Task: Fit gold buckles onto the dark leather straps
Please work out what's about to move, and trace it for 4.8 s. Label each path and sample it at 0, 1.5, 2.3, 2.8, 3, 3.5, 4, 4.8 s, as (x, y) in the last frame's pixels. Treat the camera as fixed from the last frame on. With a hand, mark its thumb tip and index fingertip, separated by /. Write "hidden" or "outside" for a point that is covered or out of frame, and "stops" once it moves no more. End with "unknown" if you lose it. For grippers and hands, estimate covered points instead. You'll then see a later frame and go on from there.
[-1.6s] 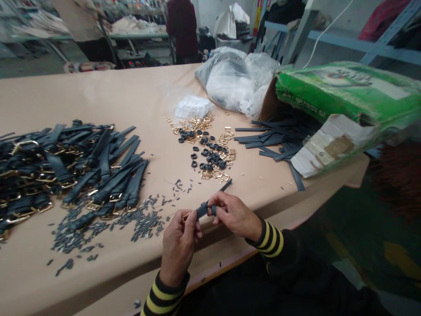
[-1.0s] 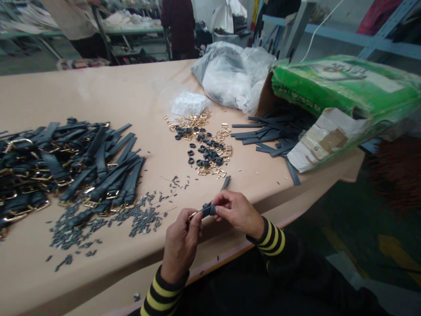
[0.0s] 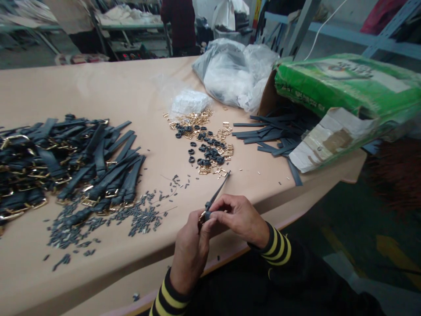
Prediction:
dark leather strap with gold buckle: (210, 205) (213, 222) (212, 223) (215, 227) (217, 229) (217, 221) (213, 213) (191, 209)
small black keeper loop: (208, 214) (216, 220) (214, 222) (217, 225) (219, 227) (216, 219) (212, 209) (183, 206)
left hand: (210, 218)/(209, 216) (207, 219)/(201, 230) (209, 220)/(203, 229) (212, 226)/(205, 234) (211, 227)/(209, 235) (212, 222)/(213, 229) (205, 212)/(207, 219) (175, 214)/(179, 214)
right hand: (210, 216)/(209, 213) (211, 235)/(207, 217) (217, 224)/(225, 229) (222, 225)/(226, 229) (219, 226)/(225, 230) (221, 221)/(221, 227) (217, 214)/(217, 218) (183, 219)/(185, 225)

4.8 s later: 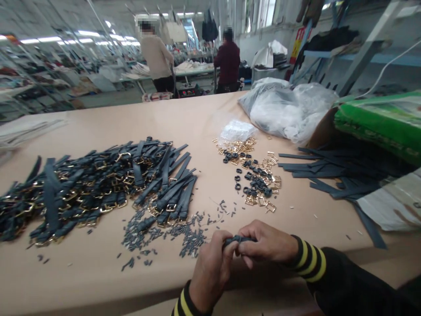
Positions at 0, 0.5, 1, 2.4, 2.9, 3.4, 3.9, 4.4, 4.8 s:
dark leather strap with gold buckle: (237, 240) (190, 207) (196, 201) (192, 156) stops
bunch of buckled dark straps: (173, 199) (173, 199) (179, 205) (175, 164) stops
dark leather strap: hidden hidden hidden hidden hidden (246, 243) (248, 239) (274, 281) (283, 292)
left hand: (232, 246)/(234, 246) (172, 217)/(176, 218) (165, 206)/(169, 197) unknown
right hand: (240, 254)/(242, 262) (186, 218)/(187, 219) (187, 194)/(190, 202) (313, 167)/(312, 167) (296, 180)/(293, 180) (260, 247)/(256, 242) (277, 254)/(279, 252) (261, 270)/(258, 268) (253, 253)/(254, 251)

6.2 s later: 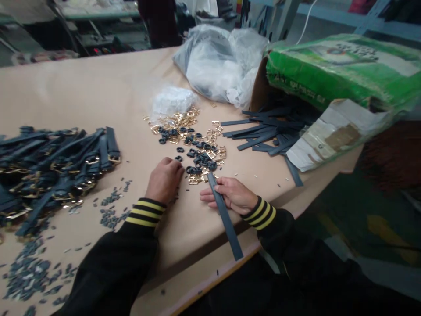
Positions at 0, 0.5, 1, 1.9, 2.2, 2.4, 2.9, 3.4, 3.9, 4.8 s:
dark leather strap: (224, 214) (225, 215) (229, 213) (246, 251) (237, 253) (232, 251) (231, 247) (230, 242) (227, 251) (203, 236)
small black keeper loop: hidden (180, 190) (174, 218) (196, 232) (193, 222) (187, 224) (191, 222) (192, 219) hidden hidden
left hand: (183, 169)/(183, 170) (180, 191)/(179, 190) (173, 217)/(171, 218) (195, 231)/(196, 223) (191, 227)/(194, 219) (184, 217)/(185, 217) (191, 210)/(191, 206) (191, 208)/(190, 204) (193, 216)/(197, 207) (193, 219)/(197, 210)
right hand: (211, 189)/(212, 187) (213, 192)/(212, 188) (208, 203)/(207, 205) (199, 233)/(202, 253) (196, 224)/(198, 242) (193, 225)/(194, 243) (189, 215)/(192, 232) (197, 216)/(190, 228) (194, 215)/(193, 232) (185, 226)/(191, 227)

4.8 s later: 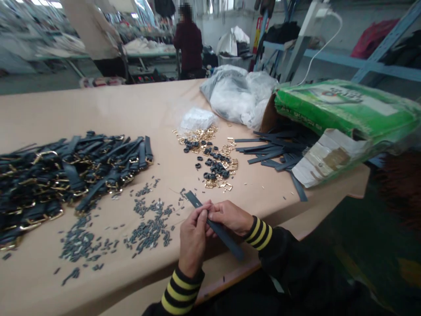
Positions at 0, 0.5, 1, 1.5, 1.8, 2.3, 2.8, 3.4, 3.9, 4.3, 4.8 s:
dark leather strap: (215, 226) (240, 203) (242, 201) (228, 197) (228, 209) (233, 229) (231, 225) (238, 230) (232, 230) (232, 225) (227, 227)
gold buckle: hidden hidden (207, 183) (211, 200) (215, 216) (210, 224) (209, 217) (204, 214) (217, 226) (221, 224) (213, 225)
left hand: (209, 210)/(211, 206) (206, 180)/(207, 182) (207, 182)/(205, 185) (215, 201)/(212, 204) (213, 217)/(218, 214) (207, 225)/(215, 224) (207, 221)/(215, 211) (205, 215)/(206, 211) (216, 223)/(218, 225) (221, 229)/(220, 227) (212, 225)/(217, 229)
right hand: (202, 215)/(206, 218) (229, 187)/(228, 191) (231, 186)/(231, 189) (214, 201)/(218, 203) (216, 216)/(220, 220) (213, 217)/(212, 227) (211, 223)/(213, 229) (225, 224)/(218, 226) (222, 227)/(222, 231) (221, 227)/(217, 222) (217, 228)/(216, 227)

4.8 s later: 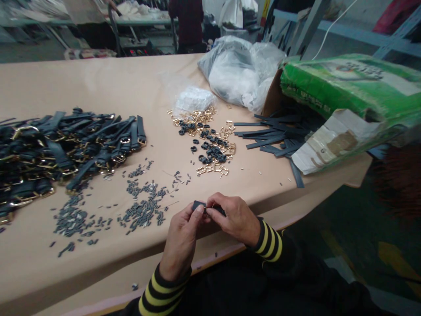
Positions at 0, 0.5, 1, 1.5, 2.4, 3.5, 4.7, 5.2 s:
dark leather strap: (220, 211) (219, 210) (214, 209) (223, 223) (211, 208) (206, 187) (208, 195) (209, 191)
small black keeper loop: hidden hidden hidden hidden hidden (208, 186) (206, 202) (204, 205)
gold buckle: (206, 208) (208, 211) (208, 209) (208, 213) (194, 204) (183, 198) (193, 212) (194, 209)
small black keeper loop: hidden hidden hidden hidden hidden (206, 152) (209, 194) (206, 203)
left hand: (204, 208)/(209, 212) (201, 206)/(203, 209) (206, 207)/(204, 205) (209, 209)/(207, 206) (201, 206)/(194, 213) (192, 193)/(193, 200) (203, 207)/(202, 212) (199, 205)/(203, 208)
right hand: (210, 212)/(209, 211) (212, 211)/(211, 212) (208, 215)/(209, 206) (208, 213)/(214, 209) (212, 217)/(213, 217) (208, 160)/(209, 162) (207, 199)/(211, 200) (207, 205)/(207, 201)

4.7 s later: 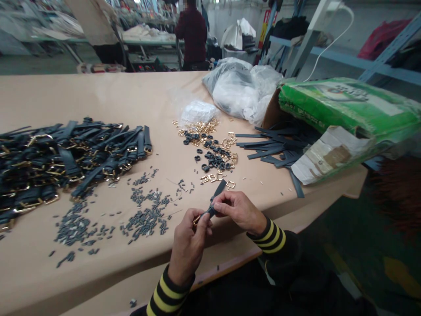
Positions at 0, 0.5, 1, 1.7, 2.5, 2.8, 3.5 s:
dark leather strap: (213, 204) (214, 199) (214, 199) (223, 219) (220, 223) (220, 222) (224, 231)
small black keeper loop: (211, 211) (209, 213) (213, 216) (219, 220) (219, 223) (219, 223) (222, 231)
gold buckle: (198, 220) (199, 218) (201, 219) (202, 225) (204, 233) (203, 231) hidden
small black keeper loop: (214, 203) (210, 211) (217, 214) (225, 218) (223, 222) (223, 222) (225, 231)
left hand: (207, 216)/(207, 221) (204, 214)/(207, 217) (209, 217)/(207, 212) (211, 222)/(209, 230) (215, 228)/(213, 232) (217, 226)/(213, 230) (218, 229)/(217, 236)
right hand: (213, 207)/(216, 209) (212, 214)/(211, 210) (207, 220)/(207, 213) (231, 223)/(232, 225) (227, 227)/(233, 231) (228, 228)/(230, 233) (227, 236)/(235, 242)

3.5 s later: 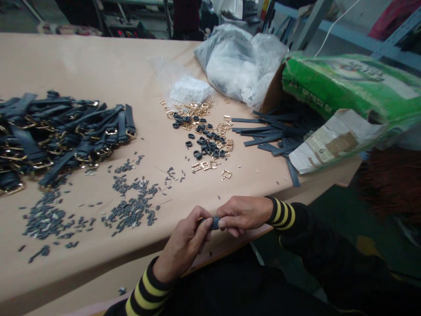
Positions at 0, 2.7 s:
dark leather strap: (215, 223) (52, 116)
left hand: (209, 221)/(208, 228) (62, 112)/(56, 117)
right hand: (218, 227)/(227, 233) (253, 148)/(250, 147)

